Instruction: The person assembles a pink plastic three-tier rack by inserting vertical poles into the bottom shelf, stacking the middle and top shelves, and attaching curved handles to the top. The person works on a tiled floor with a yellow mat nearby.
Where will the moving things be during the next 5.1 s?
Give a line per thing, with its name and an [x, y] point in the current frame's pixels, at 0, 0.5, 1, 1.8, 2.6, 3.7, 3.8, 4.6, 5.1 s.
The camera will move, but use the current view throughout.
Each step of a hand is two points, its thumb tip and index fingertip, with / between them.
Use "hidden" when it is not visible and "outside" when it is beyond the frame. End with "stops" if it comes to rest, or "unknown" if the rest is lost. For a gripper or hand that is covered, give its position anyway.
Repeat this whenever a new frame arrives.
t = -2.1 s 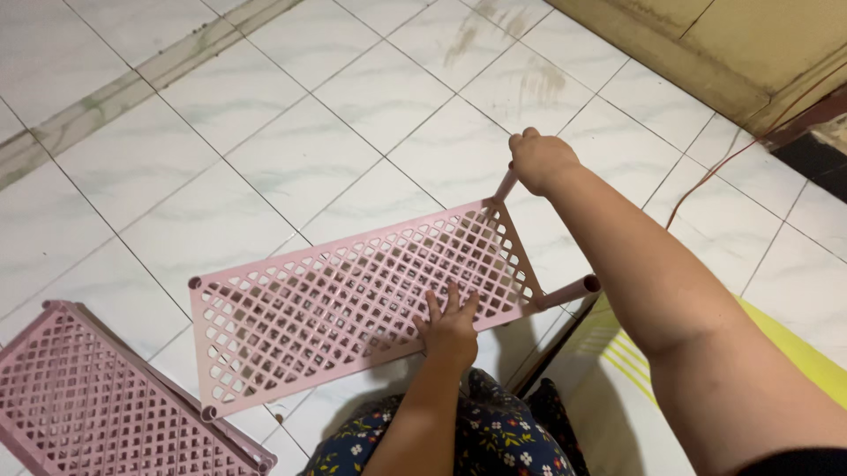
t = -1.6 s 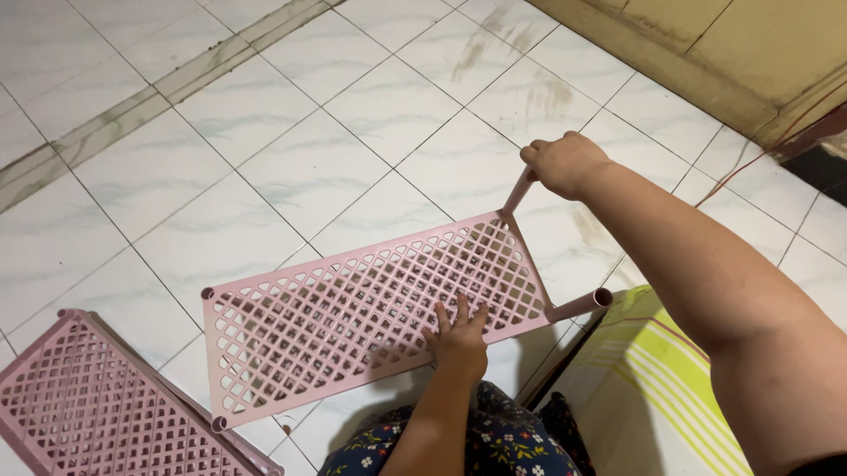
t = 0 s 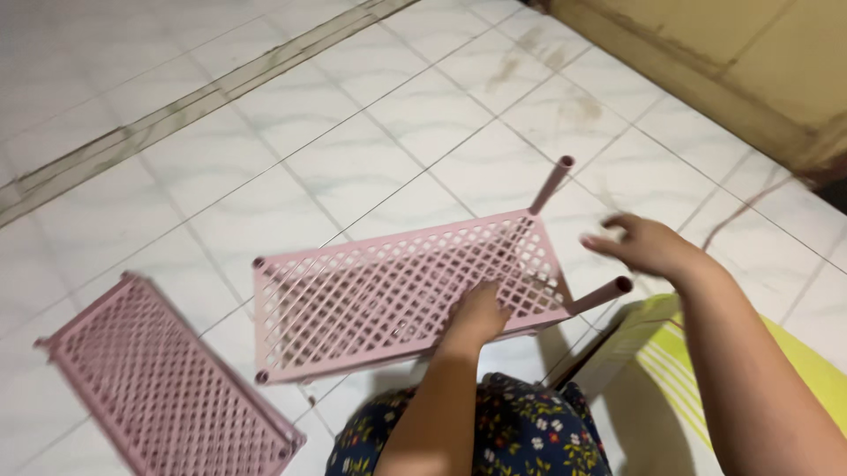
pink lattice rack base: [408, 294] [418, 307] [433, 301] [595, 397] [595, 397] [422, 316] [422, 311] [418, 309] [411, 325]
straight pink pole: [600, 295] [606, 287] [622, 277] stops
straight pink pole: hidden hidden hidden outside outside [319, 385] [315, 382] [283, 403] [281, 404]
straight pink pole: hidden hidden hidden outside outside [252, 374] [254, 370] [274, 357] [237, 355]
left hand: [508, 311]/[495, 282] [277, 354]/[262, 325] [311, 391]/[299, 385] outside outside [285, 407]/[279, 405] [288, 404]/[281, 402] [301, 399]/[289, 382] [280, 391]/[275, 378]
right hand: [589, 247]/[610, 226] [616, 275]/[621, 255] [661, 353]/[679, 313] outside outside [353, 384]/[343, 368] [348, 376]/[338, 367] [292, 380]/[298, 376] [282, 398]/[286, 375]

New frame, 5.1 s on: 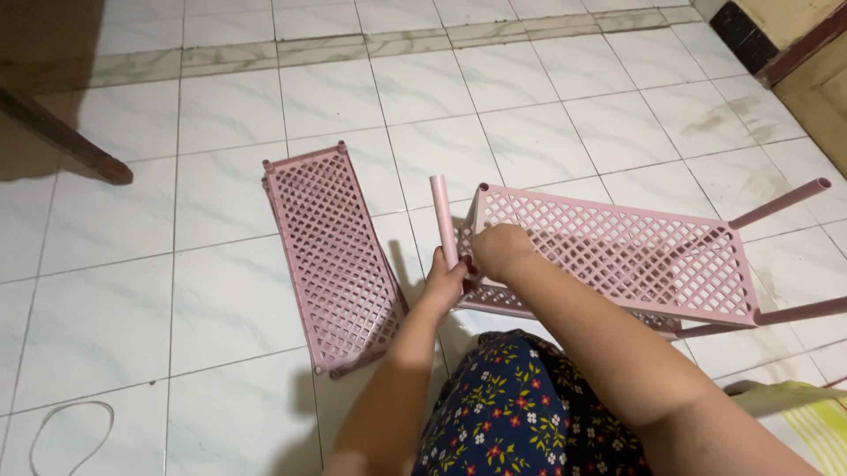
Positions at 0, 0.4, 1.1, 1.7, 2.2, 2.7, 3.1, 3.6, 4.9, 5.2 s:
straight pink pole: [474, 271] [498, 256] [504, 248] [504, 255] [503, 255] [502, 255] [503, 257] [502, 255] [485, 248] [483, 243]
straight pink pole: [445, 222] [519, 205] [524, 161] [504, 155] [501, 156] [497, 160] [499, 162] [503, 155] [488, 149] [488, 149]
left hand: [466, 264]/[460, 255] [505, 244]/[495, 233] [520, 236]/[521, 248] [522, 238]/[520, 257] [520, 240]/[518, 259] [519, 238]/[517, 258] [519, 242]/[516, 258] [521, 239]/[517, 259] [416, 334]/[411, 322] [409, 327]/[405, 320]
right hand: [480, 266]/[485, 251] [530, 185]/[541, 137] [544, 166]/[544, 156] [522, 158]/[513, 158] [522, 159]/[506, 158] [515, 164]/[505, 156] [509, 164]/[503, 153] [498, 151]/[518, 150] [483, 253]/[483, 253] [484, 250]/[487, 252]

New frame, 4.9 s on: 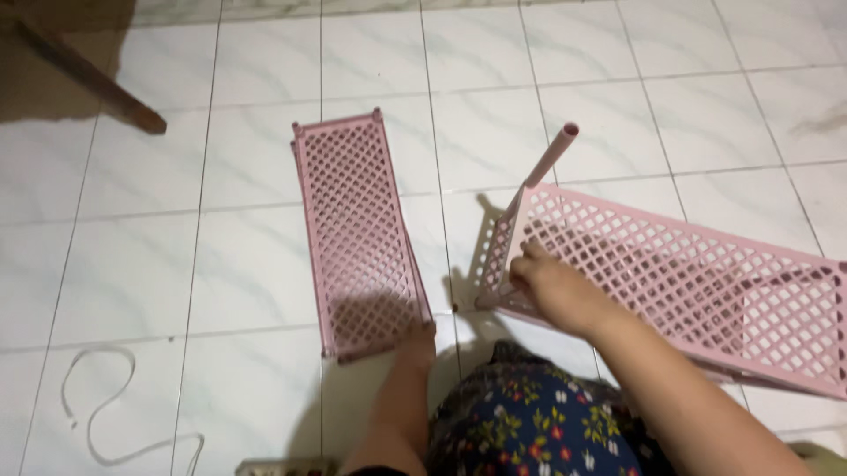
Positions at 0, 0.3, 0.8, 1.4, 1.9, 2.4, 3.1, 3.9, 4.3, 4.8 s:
pink lattice shelf panel: [360, 235] [362, 233] [356, 244] [356, 243] [303, 188] [170, 119] outside [782, 321] [770, 317] [771, 317]
straight pink pole: [516, 280] [516, 271] [515, 281] [511, 277] [484, 272] [469, 300] stops
left hand: [433, 335]/[430, 321] [427, 327]/[424, 318] [400, 323]/[389, 319] [404, 340]/[396, 326] [288, 213]/[273, 201] outside [472, 129]/[490, 138] [473, 210]/[467, 226] [469, 215]/[470, 232] [469, 217]/[469, 218]
right hand: [513, 284]/[514, 283] [516, 282]/[519, 283] [516, 281]/[519, 282] [508, 279]/[507, 277] [484, 283]/[477, 256] [678, 156]/[731, 114] outside outside outside outside

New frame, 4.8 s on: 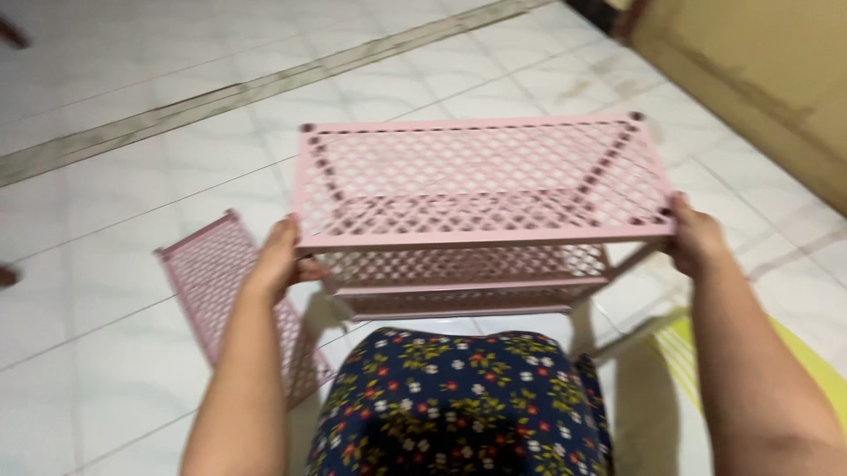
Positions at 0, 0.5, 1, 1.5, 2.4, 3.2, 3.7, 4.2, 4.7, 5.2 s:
pink lattice shelf panel: [479, 181] [493, 184] [494, 185] [496, 192] [475, 199] [487, 204] [483, 202] [477, 202] [487, 218] [506, 209]
left hand: [289, 216]/[302, 222] [293, 219]/[312, 222] [298, 225]/[313, 228] [314, 232]/[321, 246] [309, 197]/[293, 229] [305, 203]/[302, 225] [311, 203]/[308, 226] [317, 201]/[311, 222] [318, 138]/[329, 163] [341, 136]/[335, 156]
right hand: [676, 192]/[653, 208] [687, 194]/[668, 213] [686, 193]/[666, 209] [685, 199]/[664, 212] [670, 182]/[654, 214] [665, 188]/[662, 219] [663, 194]/[656, 235] [661, 192]/[652, 213] [662, 119]/[639, 147] [636, 124]/[629, 144]

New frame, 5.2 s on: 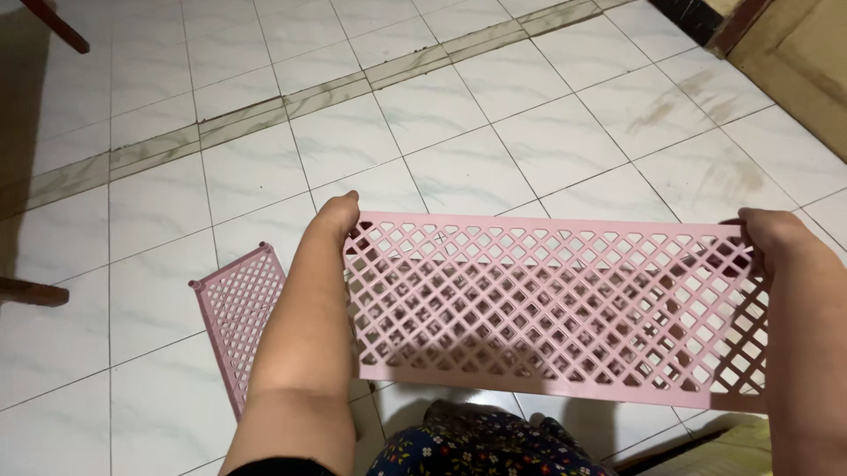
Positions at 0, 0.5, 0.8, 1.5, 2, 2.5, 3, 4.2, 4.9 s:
pink lattice shelf panel: [553, 307] [544, 307] [532, 312] [532, 310] [525, 314] [521, 344] [511, 335] [504, 340] [504, 340]
left hand: [354, 194]/[347, 211] [351, 199]/[349, 216] [351, 202]/[349, 217] [343, 197]/[341, 217] [473, 308]/[438, 248] [408, 341]/[387, 281] [313, 321]/[293, 323] outside outside
right hand: [744, 211]/[731, 237] [727, 213]/[705, 234] [720, 209]/[695, 235] [731, 217]/[710, 229] [569, 295]/[604, 250] [616, 338]/[651, 289] [776, 350]/[750, 372] outside outside

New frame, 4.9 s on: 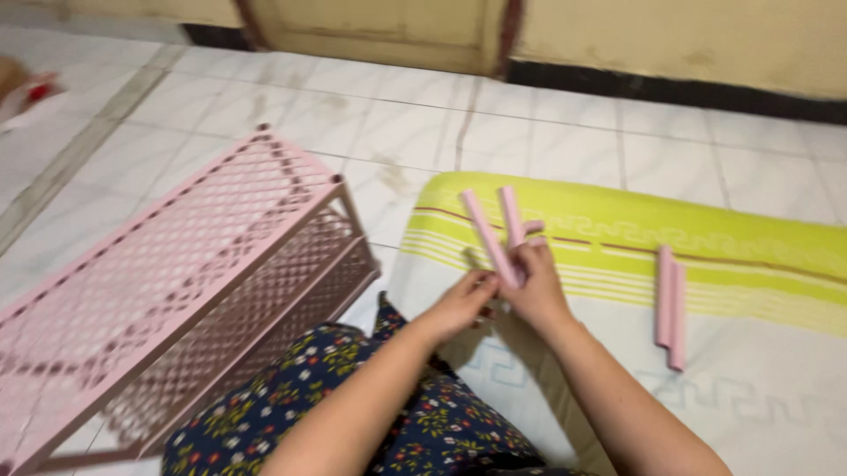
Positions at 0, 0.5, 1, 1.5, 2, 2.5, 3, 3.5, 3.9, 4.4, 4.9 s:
straight pink pole: [490, 238] [308, 242] [218, 204] [202, 198] [204, 198] [206, 199] [207, 204] [230, 194] [217, 160] [225, 153] [191, 153]
straight pink pole: [513, 231] [334, 247] [263, 132] [252, 125] [188, 123] [224, 140] [217, 140] [115, 140] stops
left hand: [495, 282]/[496, 278] [326, 271]/[331, 274] [239, 236]/[234, 244] [225, 224]/[227, 233] [228, 223]/[229, 232] [230, 224]/[233, 234] [230, 230]/[234, 238] [221, 221]/[245, 231] [221, 205]/[243, 216] [248, 213]/[241, 200] [177, 193]/[138, 165]
right hand: [501, 281]/[509, 261] [399, 255]/[401, 212] [351, 127]/[352, 112] [338, 133]/[340, 118] [311, 110]/[291, 81] [318, 115]/[311, 112] [298, 111]/[299, 109] [244, 124]/[232, 94] [204, 157]/[183, 121] [227, 186]/[213, 170] [221, 174]/[209, 169]

